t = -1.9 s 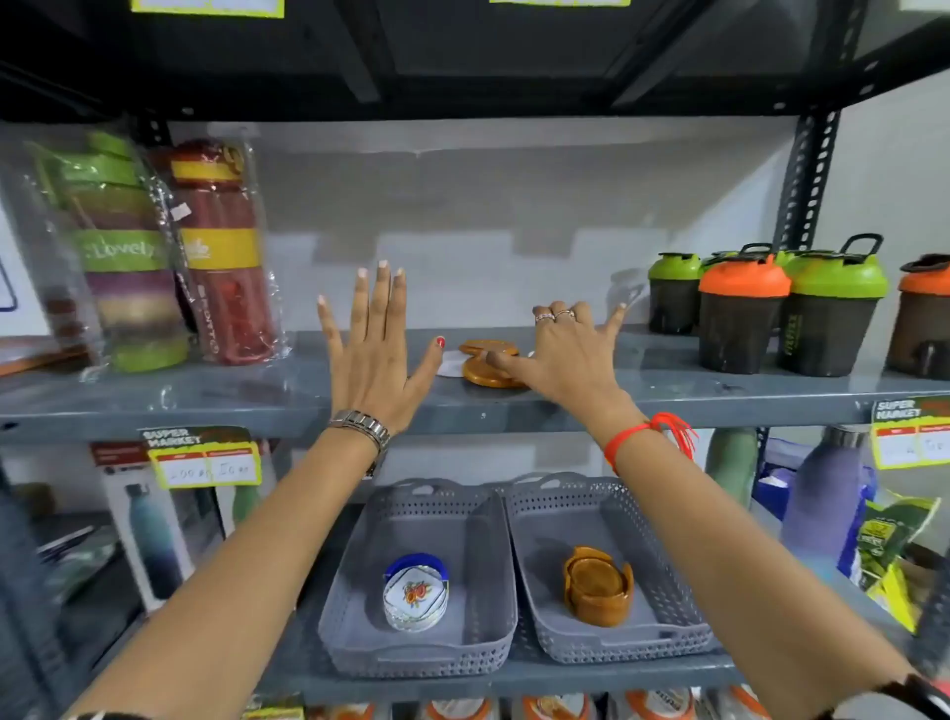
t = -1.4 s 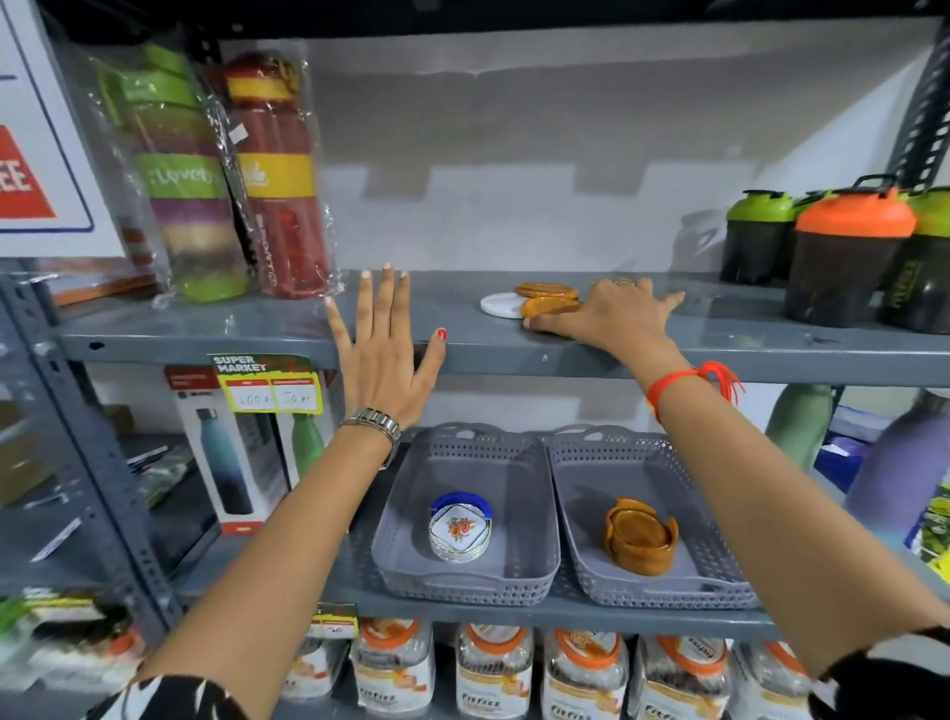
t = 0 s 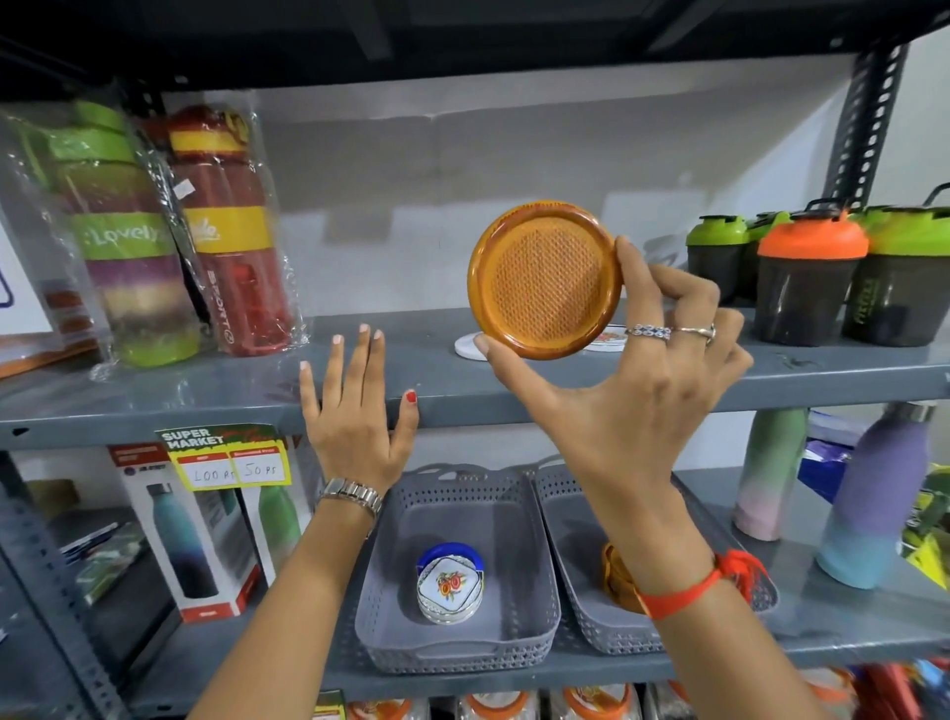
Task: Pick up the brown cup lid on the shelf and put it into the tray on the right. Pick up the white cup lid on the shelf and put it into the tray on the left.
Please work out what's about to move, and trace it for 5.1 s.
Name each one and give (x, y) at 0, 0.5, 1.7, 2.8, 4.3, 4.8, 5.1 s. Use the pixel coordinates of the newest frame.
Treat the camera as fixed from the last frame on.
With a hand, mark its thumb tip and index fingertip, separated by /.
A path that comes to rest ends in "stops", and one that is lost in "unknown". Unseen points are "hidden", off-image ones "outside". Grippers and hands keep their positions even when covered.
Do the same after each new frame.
round brown cup lid: (545, 279) (572, 354) (630, 561) (642, 566) (642, 566) (642, 566) hidden
round brown cup lid: (522, 334) (522, 334) (522, 334) (521, 328) (550, 269) (590, 315) (606, 444)
left hand: (407, 376)/(371, 331) (405, 382)/(375, 330) (461, 395)/(435, 342) stops
right hand: (486, 329)/(614, 255) (519, 393)/(630, 333) (616, 572)/(656, 559) (508, 312)/(558, 308) (502, 311)/(601, 245) (535, 359)/(634, 285) (572, 488)/(632, 415)

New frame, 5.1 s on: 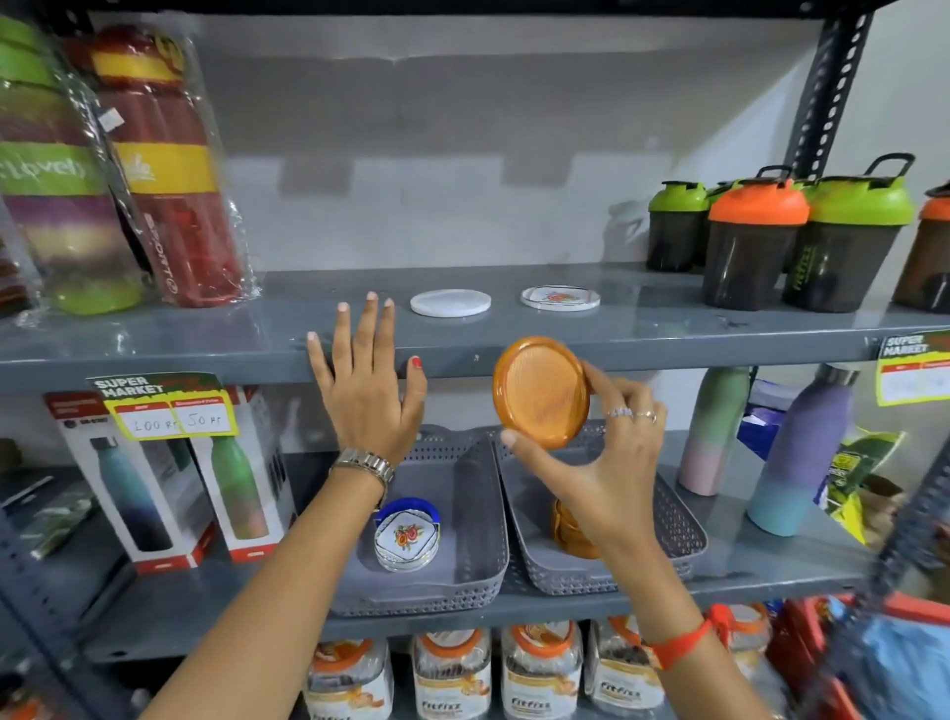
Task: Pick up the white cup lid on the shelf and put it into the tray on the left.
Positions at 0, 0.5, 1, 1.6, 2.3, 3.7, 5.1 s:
round brown cup lid: (540, 392) (581, 503) stops
white floral cup lid: (450, 303) (450, 303) (450, 303) (450, 303) (443, 299) (565, 185) (413, 515)
right hand: (508, 435)/(574, 368) (568, 511)/(612, 500) (555, 520)/(606, 514) (529, 331)/(553, 310) (422, 310)/(483, 297) (643, 192)/(471, 210) (441, 502)/(432, 520)

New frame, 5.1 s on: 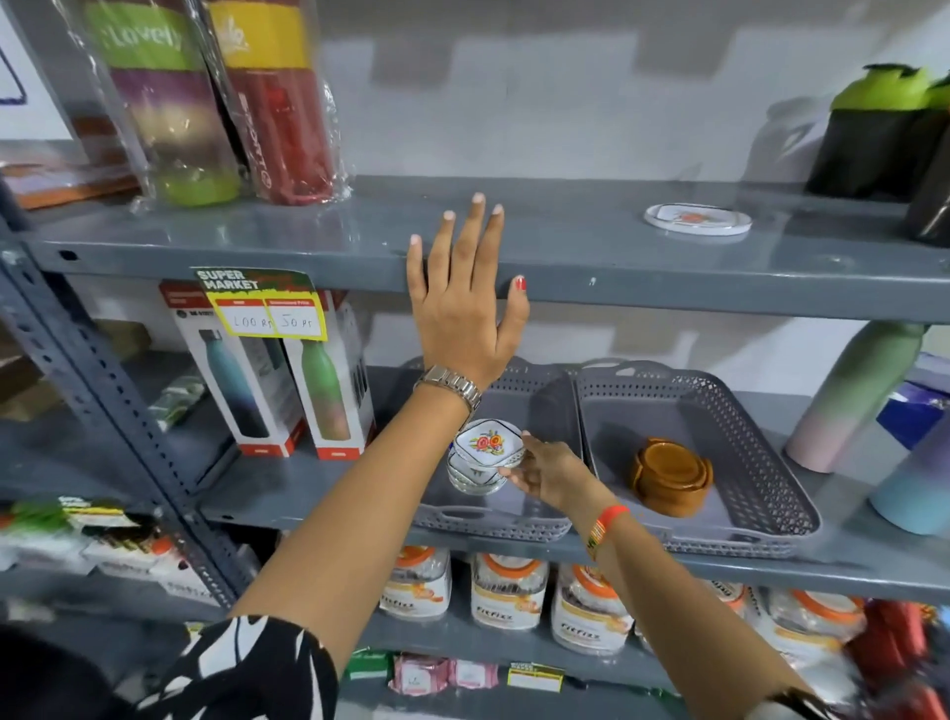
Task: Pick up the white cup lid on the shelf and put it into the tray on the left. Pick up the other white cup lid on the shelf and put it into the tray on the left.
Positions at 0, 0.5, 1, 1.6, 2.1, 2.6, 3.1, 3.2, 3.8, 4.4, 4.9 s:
white floral cup lid: (490, 444) (476, 466) (476, 453) stops
white floral cup lid: (696, 220) (696, 220) (696, 220) (696, 220) (693, 216) (697, 155) (682, 74) (673, 71) (707, 84) (655, 111) (657, 120)
right hand: (519, 435)/(508, 451) (497, 477)/(492, 474) (501, 470)/(499, 462) (683, 302)/(678, 266) (653, 216)/(734, 194) (654, 185)/(726, 142) (617, 153)/(788, 20) (610, 150)/(789, 17) (831, 60)/(634, 89) (584, 190)/(694, 93) (578, 201)/(731, 102)

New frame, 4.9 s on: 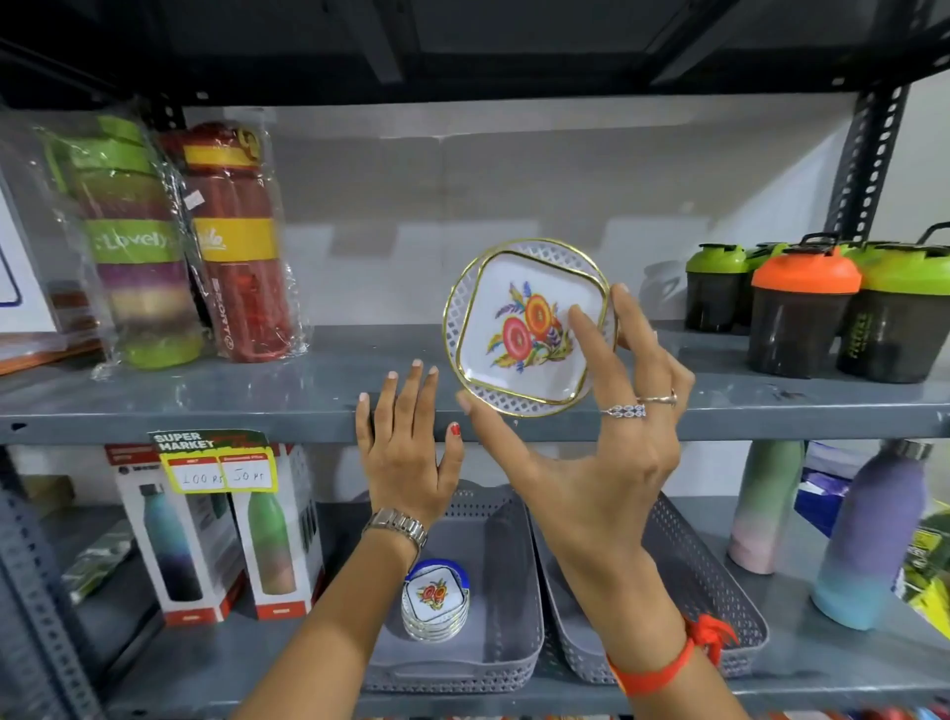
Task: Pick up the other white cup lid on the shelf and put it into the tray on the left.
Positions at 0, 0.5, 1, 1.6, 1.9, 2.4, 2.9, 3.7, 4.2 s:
white floral cup lid: (528, 328) (481, 583) (434, 618) (430, 597) (428, 596) (432, 587) stops
left hand: (446, 413)/(420, 367) (448, 418)/(429, 368) (449, 414)/(427, 364) (451, 413)/(427, 366) (451, 415)/(429, 367) (449, 428)/(429, 373) (395, 530)/(391, 553) (453, 506)/(429, 506) (574, 534)/(585, 586)
right hand: (480, 386)/(573, 318) (457, 620)/(490, 577) (407, 638)/(448, 608) (398, 621)/(454, 562) (395, 626)/(451, 573) (414, 626)/(448, 581) (472, 561)/(461, 590) (552, 521)/(549, 530) (666, 550)/(646, 578)

